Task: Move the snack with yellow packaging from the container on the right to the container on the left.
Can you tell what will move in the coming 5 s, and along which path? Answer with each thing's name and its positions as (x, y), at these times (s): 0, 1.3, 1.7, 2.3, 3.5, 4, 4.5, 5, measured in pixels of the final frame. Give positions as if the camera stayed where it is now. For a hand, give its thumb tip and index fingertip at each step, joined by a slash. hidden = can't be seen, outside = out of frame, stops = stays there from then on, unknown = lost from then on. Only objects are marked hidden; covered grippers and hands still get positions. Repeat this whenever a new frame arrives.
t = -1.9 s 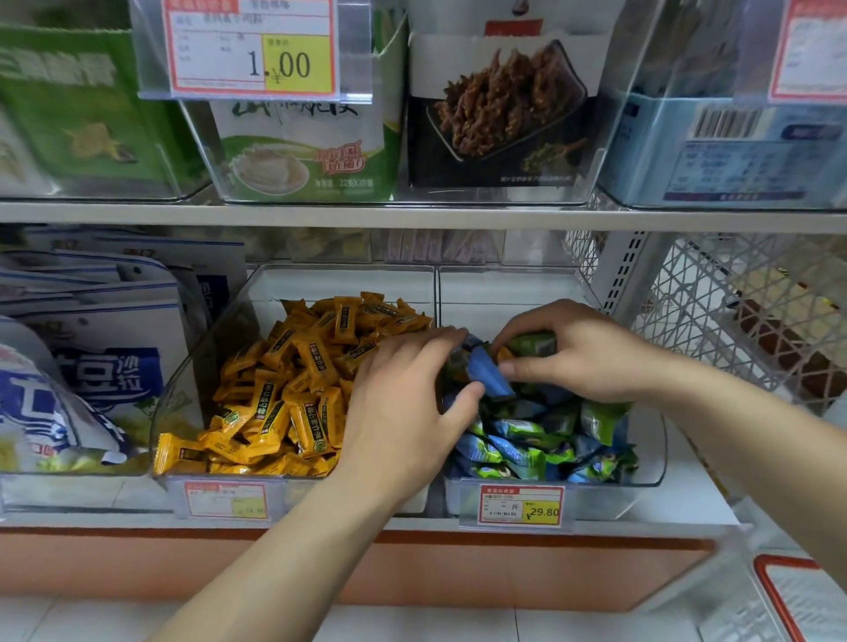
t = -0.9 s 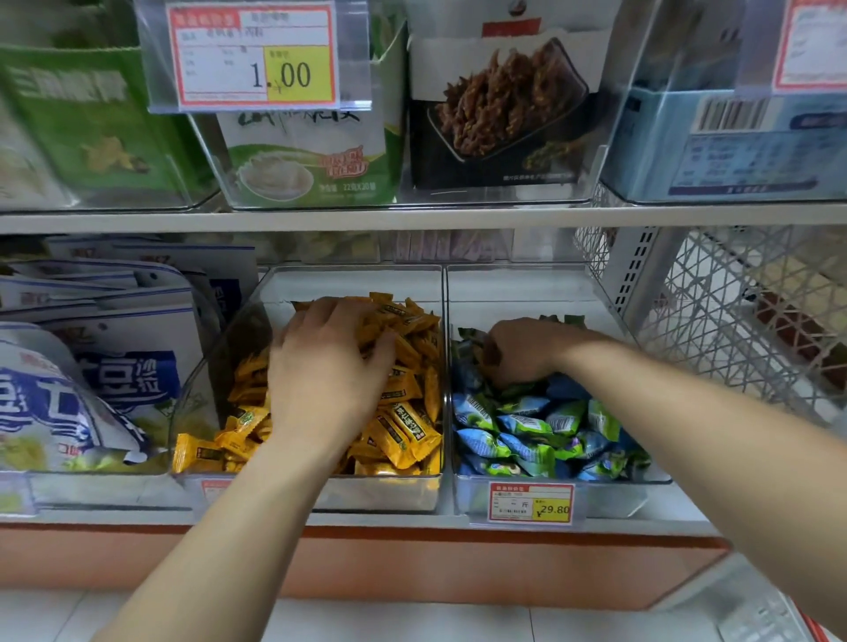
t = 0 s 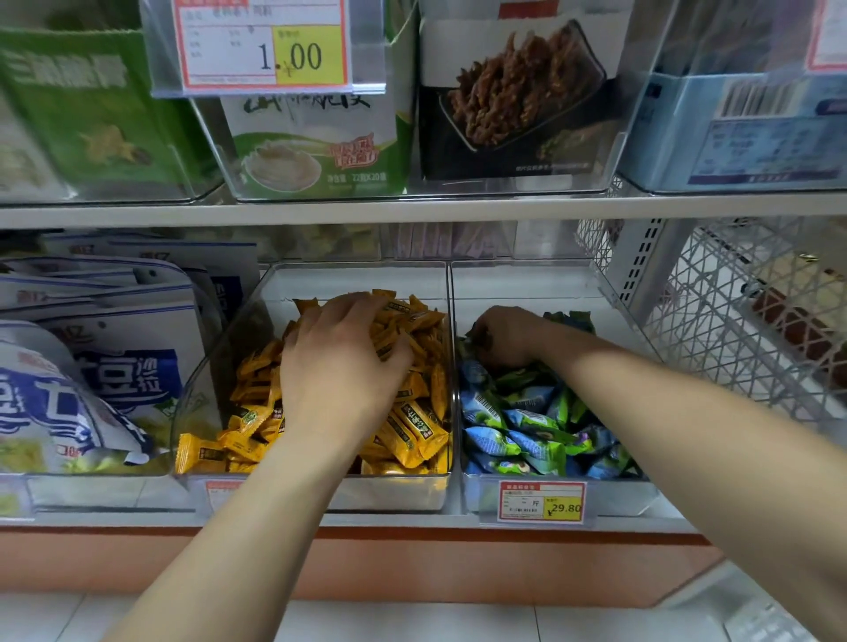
yellow snack packet: (200, 454) (200, 454) (200, 454) (200, 454) (200, 454) (215, 453) (229, 453) (243, 452)
left hand: (404, 332)/(383, 292) (612, 369)/(600, 364) (520, 337)/(510, 337) (554, 360)/(543, 342) (344, 397)/(315, 351) (270, 443)/(256, 394) (286, 427)/(294, 383) (249, 457)/(204, 390)
right hand: (476, 351)/(480, 346) (634, 344)/(625, 312) (638, 342)/(624, 310) (631, 342)/(620, 308) (395, 404)/(370, 365) (305, 392)/(280, 336) (283, 343)/(259, 342) (252, 461)/(267, 458)

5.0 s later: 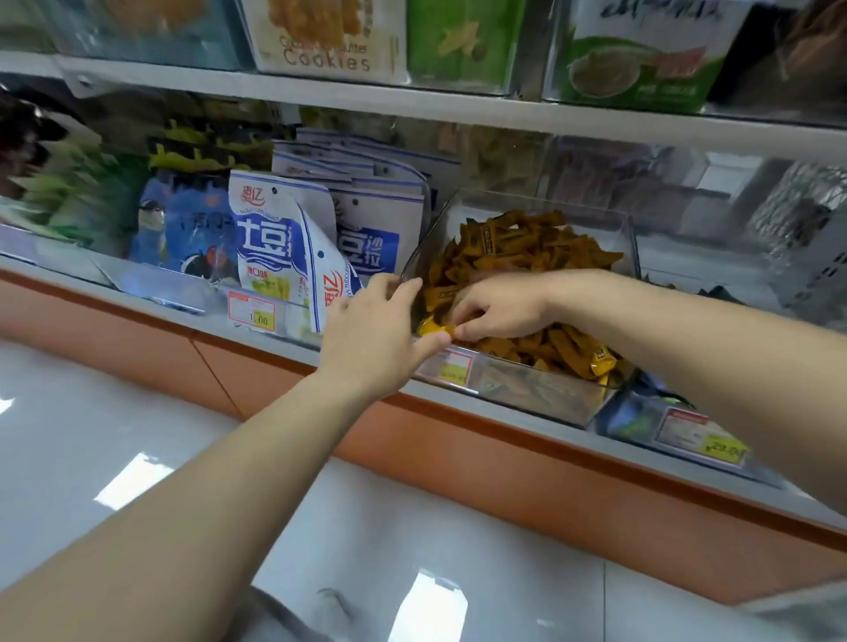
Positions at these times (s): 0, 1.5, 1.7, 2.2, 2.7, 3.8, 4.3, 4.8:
yellow snack packet: (435, 328) (466, 314) (486, 301) hidden hidden hidden hidden hidden
left hand: (450, 329)/(417, 271) (435, 339)/(417, 283) (435, 342)/(418, 286) (433, 318)/(421, 265) (640, 284)/(638, 274) (587, 319)/(575, 298) (579, 289)/(573, 284) (610, 268)/(605, 254)
right hand: (445, 335)/(447, 340) (444, 326)/(465, 331) (468, 312)/(465, 302) (481, 281)/(471, 258) (637, 291)/(626, 267) (644, 293)/(642, 258) (638, 293)/(640, 257) (633, 293)/(635, 258)

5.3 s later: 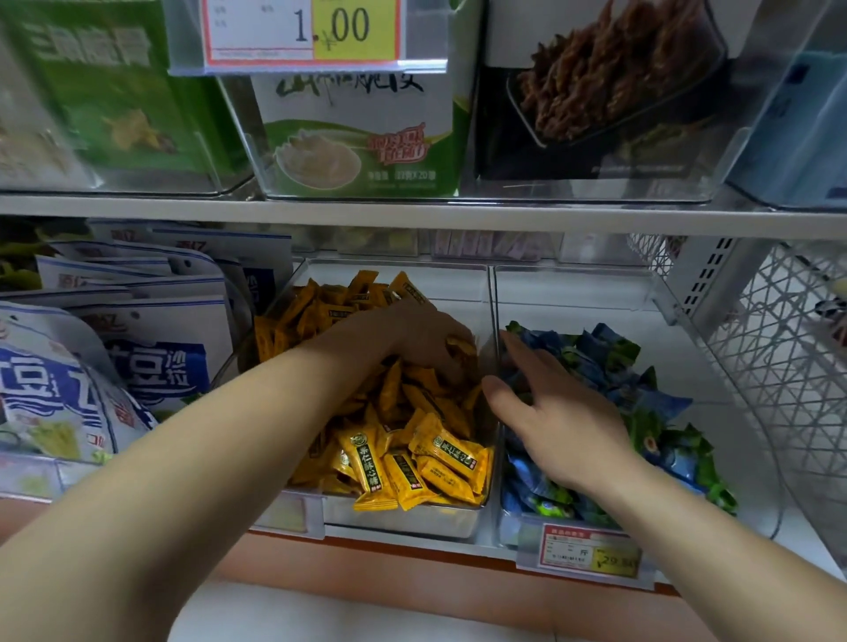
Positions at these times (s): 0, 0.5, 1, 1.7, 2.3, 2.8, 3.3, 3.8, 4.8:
left hand: (466, 377)/(471, 348) (428, 340)/(436, 326) (361, 343)/(354, 305) (360, 431)/(329, 370) (356, 431)/(343, 386) (361, 440)/(342, 396) (363, 441)/(345, 393) (360, 434)/(344, 389) (374, 383)/(372, 355)
right hand: (488, 382)/(500, 321) (487, 380)/(498, 323) (455, 366)/(464, 311) (285, 347)/(308, 348) (302, 330)/(311, 318) (305, 364)/(333, 350) (313, 358)/(328, 354) (361, 341)/(343, 319) (320, 314)/(318, 297)

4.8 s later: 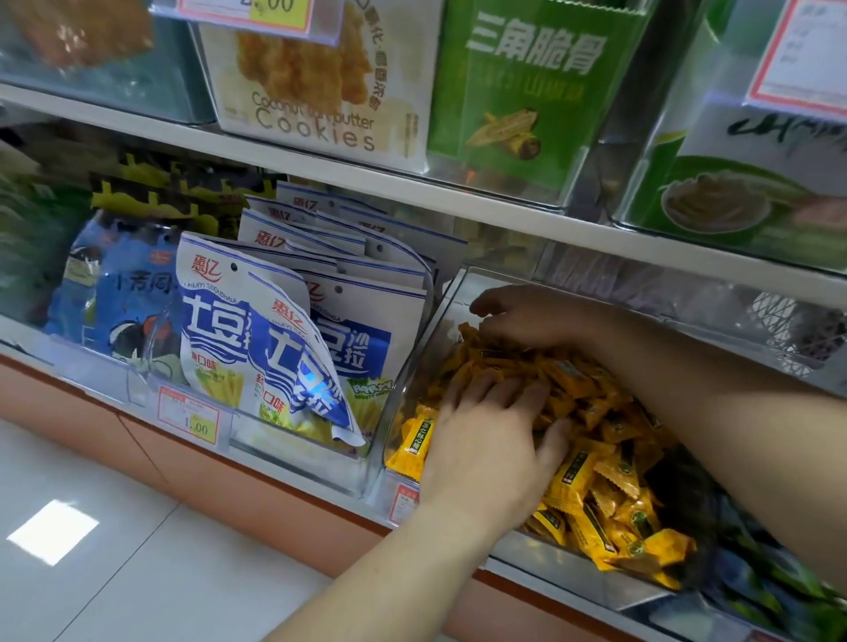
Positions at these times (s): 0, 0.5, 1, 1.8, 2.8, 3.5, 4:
left hand: (564, 418)/(543, 384) (561, 419)/(545, 384) (563, 424)/(545, 393) (561, 425)/(530, 340) (580, 418)/(527, 354) (633, 448)/(592, 388) (713, 499)/(678, 431)
right hand: (477, 326)/(468, 306) (456, 359)/(458, 350) (474, 345)/(461, 330) (499, 310)/(499, 353) (571, 308)/(568, 298) outside (775, 530)/(737, 489)

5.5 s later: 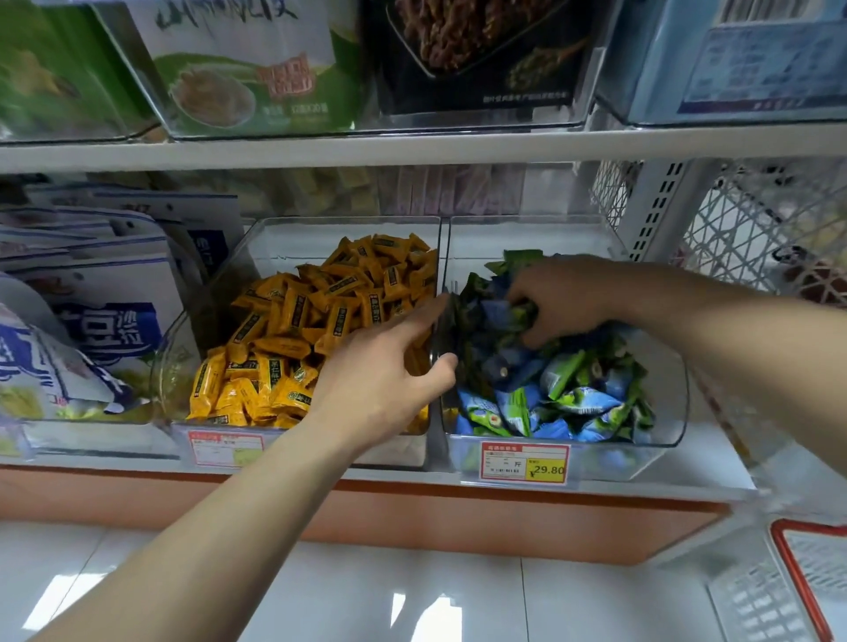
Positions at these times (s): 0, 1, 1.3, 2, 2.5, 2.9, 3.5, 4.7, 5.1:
yellow snack packet: hidden hidden hidden (490, 308) (471, 289) hidden hidden hidden hidden
left hand: (454, 355)/(447, 284) (454, 354)/(443, 282) (454, 354)/(444, 283) (460, 351)/(442, 284) (469, 283)/(469, 252) (434, 318)/(411, 269) (447, 357)/(430, 290) stops
right hand: (518, 350)/(534, 326) (508, 350)/(487, 334) (505, 358)/(496, 329) (495, 330)/(491, 308) (522, 312)/(521, 276) (449, 389)/(445, 377) (446, 374)/(454, 379) (513, 295)/(496, 293) (467, 392)/(450, 410)

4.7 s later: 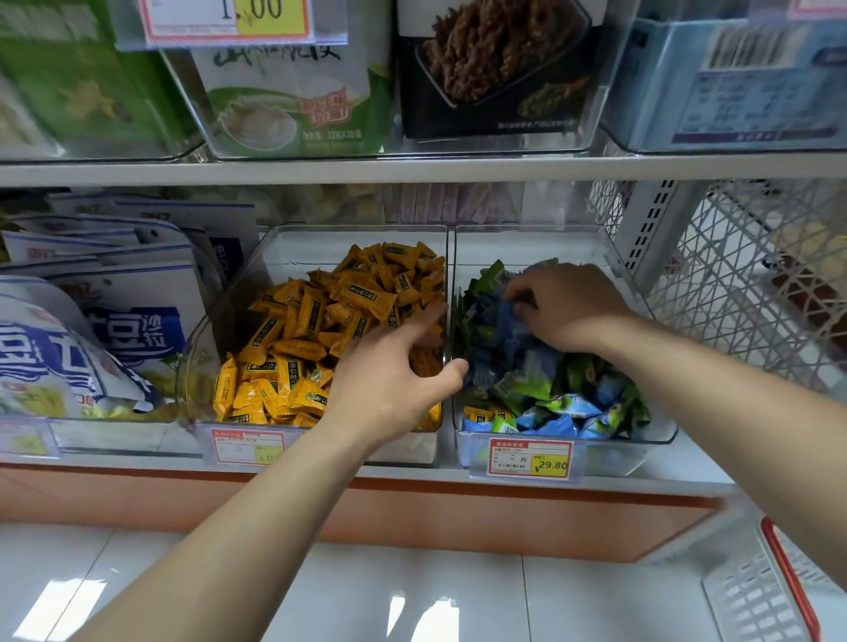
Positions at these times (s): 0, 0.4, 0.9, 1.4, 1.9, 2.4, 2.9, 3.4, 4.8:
yellow snack packet: (478, 414) (480, 416) (483, 419) (486, 421) (493, 414) (487, 351) (544, 313) (464, 300) hidden
left hand: (464, 360)/(447, 297) (458, 359)/(441, 294) (459, 358)/(442, 295) (461, 358)/(444, 294) (461, 360)/(446, 297) (469, 361)/(443, 298) (542, 345)/(511, 284) (482, 310)/(466, 288) (569, 375)/(545, 370)
right hand: (517, 301)/(501, 299) (475, 392)/(458, 410) (460, 410)/(462, 418) (487, 436)/(471, 432) (485, 436)/(466, 425) (485, 358)/(475, 346) (541, 287)/(538, 279) (518, 305)/(505, 289) (629, 333)/(627, 282)

